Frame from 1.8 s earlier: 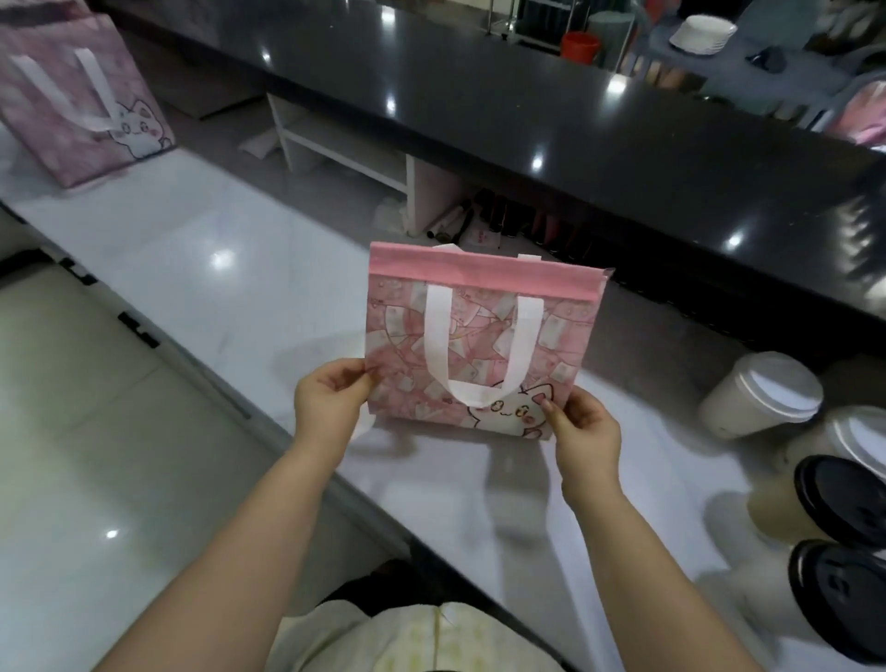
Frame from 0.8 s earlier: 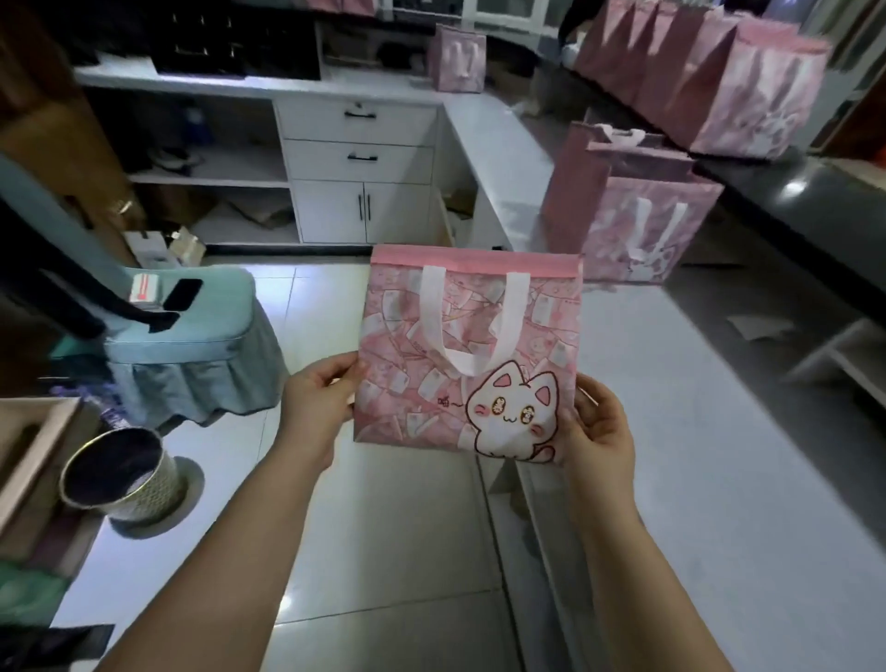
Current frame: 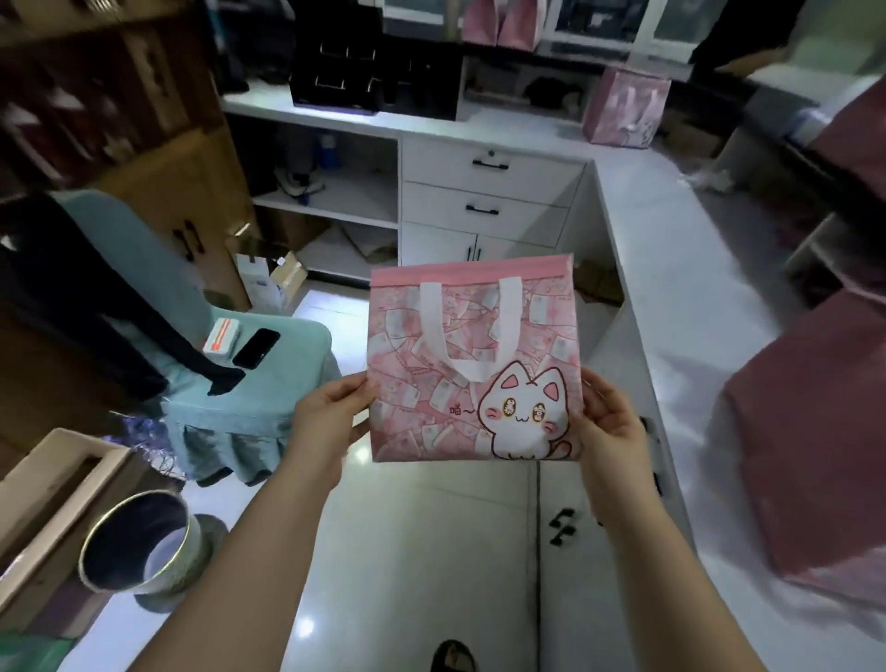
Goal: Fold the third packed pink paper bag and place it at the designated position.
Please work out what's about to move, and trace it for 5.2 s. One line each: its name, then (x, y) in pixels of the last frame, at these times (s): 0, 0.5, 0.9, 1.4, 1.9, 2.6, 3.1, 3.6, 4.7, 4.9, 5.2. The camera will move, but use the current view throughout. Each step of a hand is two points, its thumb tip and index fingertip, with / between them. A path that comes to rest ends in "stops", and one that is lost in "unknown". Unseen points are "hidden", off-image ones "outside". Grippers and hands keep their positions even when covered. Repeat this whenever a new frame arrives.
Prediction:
closed pink cat-print bag: (473, 360) (469, 203) (479, 123) (514, 93) (539, 58) outside (570, 12) (574, 16) stops
left hand: (376, 385)/(377, 375) (404, 224)/(405, 220) (428, 139)/(428, 139) (473, 95)/(472, 91) (500, 67)/(500, 62) outside (558, 19)/(558, 10) (569, 15)/(562, 0) (558, 34)/(552, 31) (556, 36)/(551, 32) (549, 43)/(547, 41)
right hand: (566, 406)/(572, 371) (530, 223)/(533, 205) (524, 141)/(528, 122) (547, 111)/(554, 100) (573, 68)/(575, 59) (575, 41)/(584, 10) (565, 35)/(585, 30) (572, 15)/(585, 8) (577, 36)/(579, 32) (576, 39)/(579, 36) (575, 48)/(578, 44)

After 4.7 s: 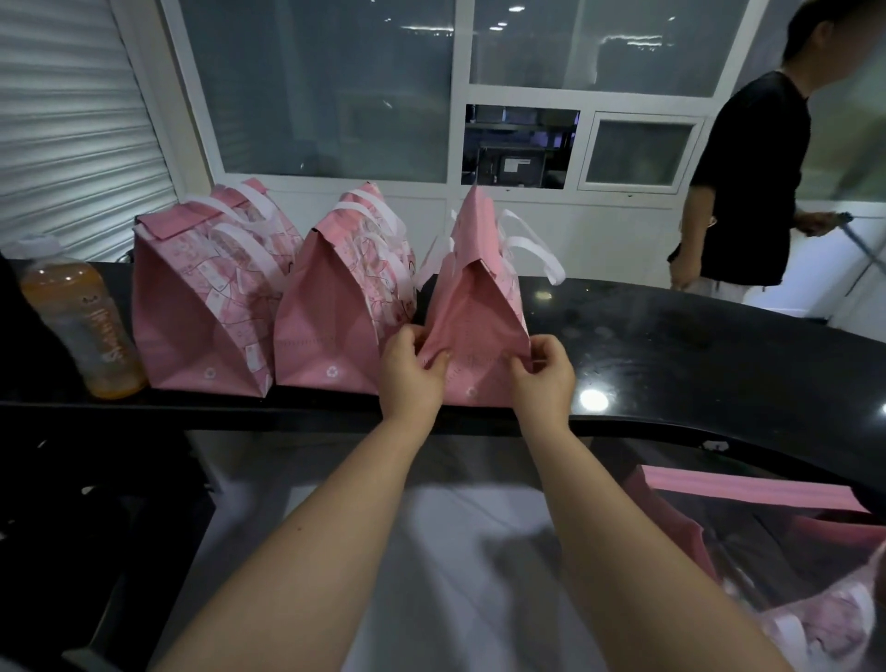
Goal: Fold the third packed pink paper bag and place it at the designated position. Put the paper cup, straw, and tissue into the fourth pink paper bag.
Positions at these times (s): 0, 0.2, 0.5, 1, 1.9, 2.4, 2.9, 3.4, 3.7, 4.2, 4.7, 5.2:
closed pink cat-print bag: (475, 305) (475, 306) (475, 305) (456, 307) (455, 318) (455, 318) hidden hidden hidden hidden hidden hidden
left hand: (449, 351)/(431, 340) (446, 357)/(428, 342) (427, 378)/(421, 376) (397, 389)/(395, 373) (495, 525)/(525, 473) unknown
right hand: (510, 354)/(516, 351) (510, 361)/(518, 361) (510, 384)/(520, 380) (496, 391)/(502, 389) (599, 594)/(600, 527) unknown

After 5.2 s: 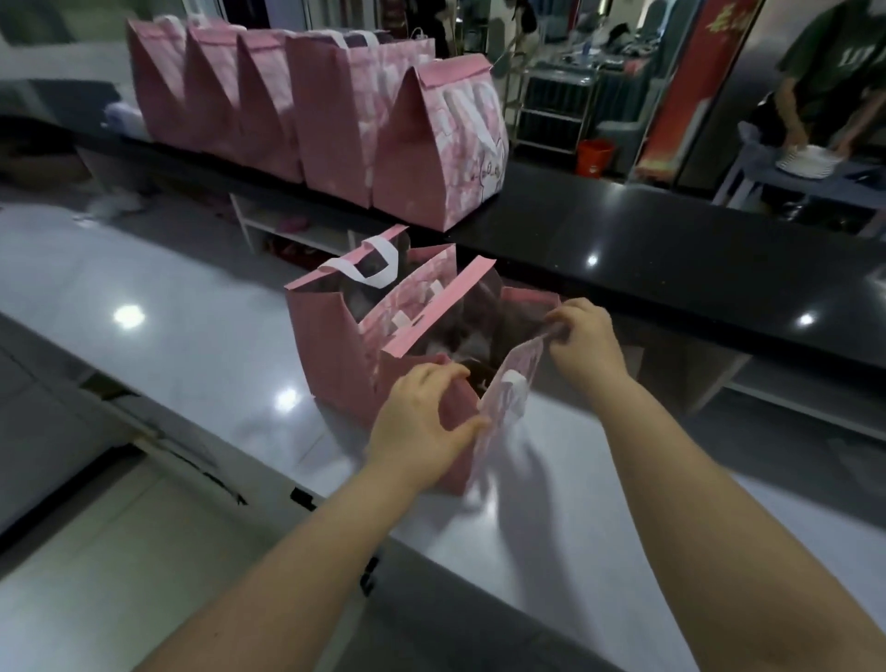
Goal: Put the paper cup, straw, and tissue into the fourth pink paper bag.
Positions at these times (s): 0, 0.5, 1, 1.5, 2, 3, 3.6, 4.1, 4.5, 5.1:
open pink cat-print bag: (471, 371) (509, 417) (519, 442) (524, 473) (630, 645) hidden outside outside outside outside
left hand: (490, 419)/(468, 373) (431, 404)/(439, 398) (417, 435)/(415, 418) (428, 442)/(433, 438) (511, 536)/(513, 536) outside outside outside outside outside
right hand: (555, 336)/(542, 320) (561, 410)/(557, 407) (593, 512)/(602, 504) (622, 530)/(618, 527) outside unknown

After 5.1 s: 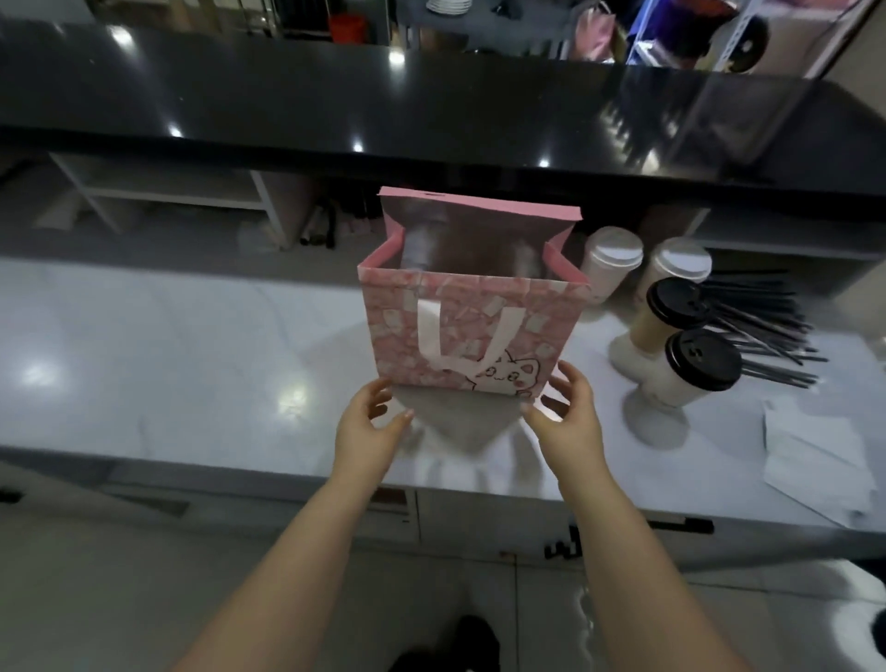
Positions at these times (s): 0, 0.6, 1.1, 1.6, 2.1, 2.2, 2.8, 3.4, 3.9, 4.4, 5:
open pink cat-print bag: (471, 302) (471, 302) (471, 302) (471, 302) (471, 302) (471, 302) (457, 295) (446, 300) (447, 298) (447, 299) (455, 296)
white paper cup with black lid: (691, 369) (691, 369) (679, 358) (779, 262) (665, 159) (632, 126) (459, 259) (431, 291) (430, 300) hidden hidden
left hand: (410, 408)/(392, 376) (602, 421)/(603, 379) (664, 352)/(663, 309) (718, 224)/(727, 173) (453, 229)/(460, 199) (438, 224)/(444, 201) (422, 315)/(441, 191) (400, 334)/(422, 205) (391, 329)/(410, 206) (389, 320)/(406, 205) (412, 263)/(415, 213)
right hand: (522, 397)/(555, 358) (645, 426)/(657, 389) (666, 366)/(714, 326) (777, 278)/(803, 196) (661, 172)/(702, 84) (627, 135)/(668, 42) (437, 271)/(447, 204) (407, 310)/(423, 241) (411, 315)/(418, 258) (400, 307)/(412, 251) (408, 303)/(414, 245)

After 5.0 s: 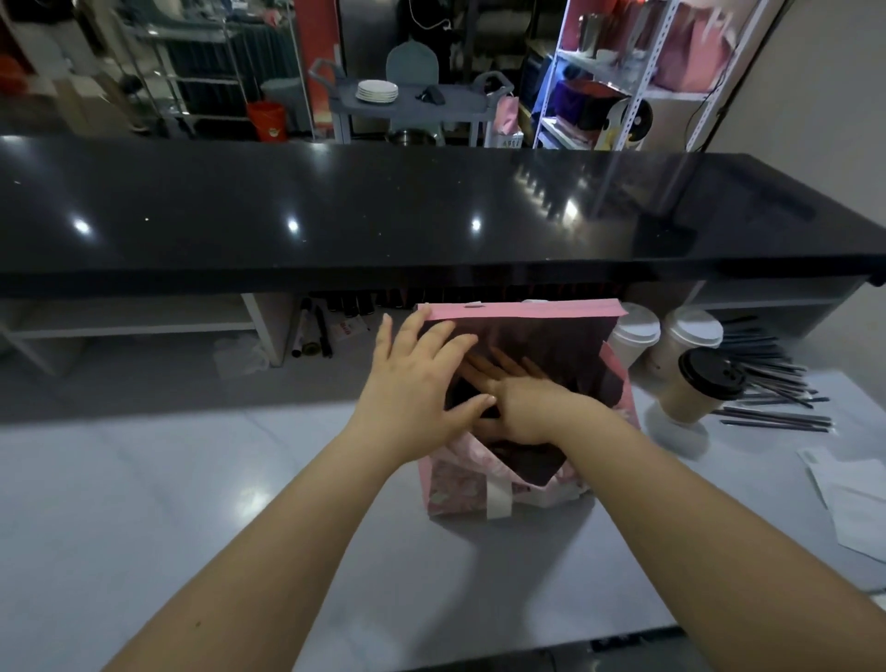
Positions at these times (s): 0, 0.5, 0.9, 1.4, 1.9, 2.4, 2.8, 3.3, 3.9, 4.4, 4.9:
open pink cat-print bag: (523, 413) (530, 424) (534, 429) (528, 428) (522, 424) (521, 406) stops
white paper cup with black lid: hidden (488, 396) (500, 421) (467, 417) (472, 416) (477, 415) stops
brown paper cup with black lid: (699, 384) (699, 384) (699, 384) (699, 384) (699, 384) (699, 384) (699, 384) (699, 384) (711, 375) (704, 275) (623, 253)
left hand: (494, 395)/(472, 331) (502, 474)/(476, 338) (516, 497)/(492, 340) (501, 500)/(476, 346) (502, 475)/(467, 347) (508, 339)/(496, 302) (700, 347)/(685, 322) (729, 380)/(719, 354) (702, 350)/(694, 319) (593, 317)/(600, 277) (556, 382)/(548, 311)
right hand: (464, 424)/(453, 355) (496, 424)/(477, 354) (507, 451)/(479, 368) (461, 451)/(456, 369) (444, 438)/(439, 373) (540, 347)/(525, 299) (743, 365)/(731, 333) (760, 405)/(754, 364) (717, 392)/(713, 340) (709, 294)/(703, 225) (614, 266)/(617, 184)

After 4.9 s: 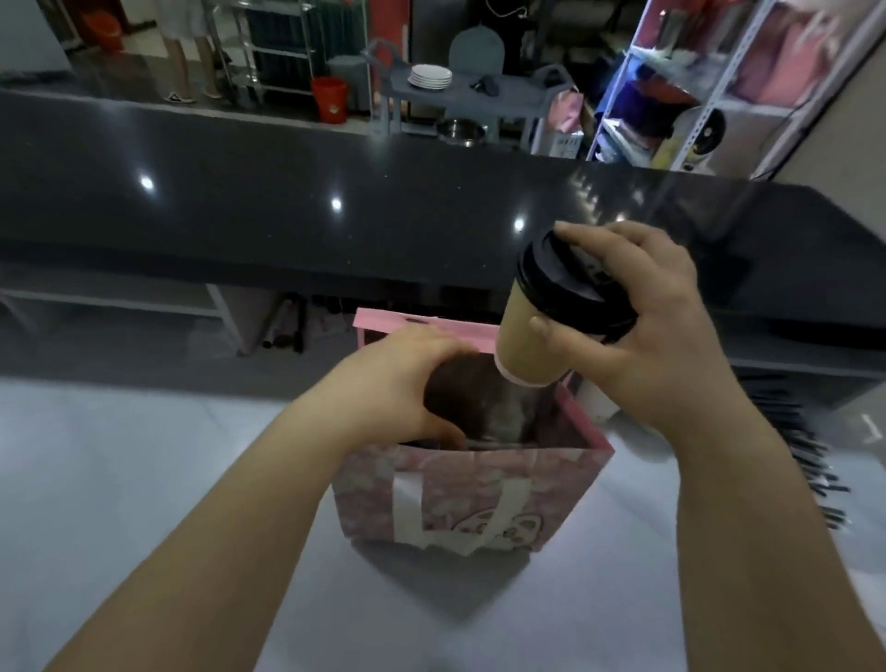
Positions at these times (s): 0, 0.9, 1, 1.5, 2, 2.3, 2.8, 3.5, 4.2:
open pink cat-print bag: (464, 450) (463, 457) (464, 459) (468, 463) (467, 461) (470, 458) (420, 447) stops
brown paper cup with black lid: (556, 310) (491, 441) (488, 446) (477, 463) (465, 475) (478, 465) (478, 465) (478, 465) hidden
wrapped black straw: hidden hidden hidden hidden hidden hidden hidden (816, 465) (769, 436)
left hand: (471, 441)/(485, 356) (455, 533)/(461, 358) (456, 536)/(459, 362) (470, 540)/(469, 364) (466, 520)/(452, 356) (474, 442)/(470, 341) (723, 460)/(721, 421) (724, 541)/(723, 508) (732, 460)/(728, 428)
right hand: (535, 327)/(557, 229) (484, 481)/(490, 392) (483, 484)/(484, 404) (473, 500)/(474, 414) (444, 502)/(460, 405) (504, 434)/(490, 369) (748, 514)/(760, 462) (754, 561)/(743, 525) (768, 457)/(765, 440)

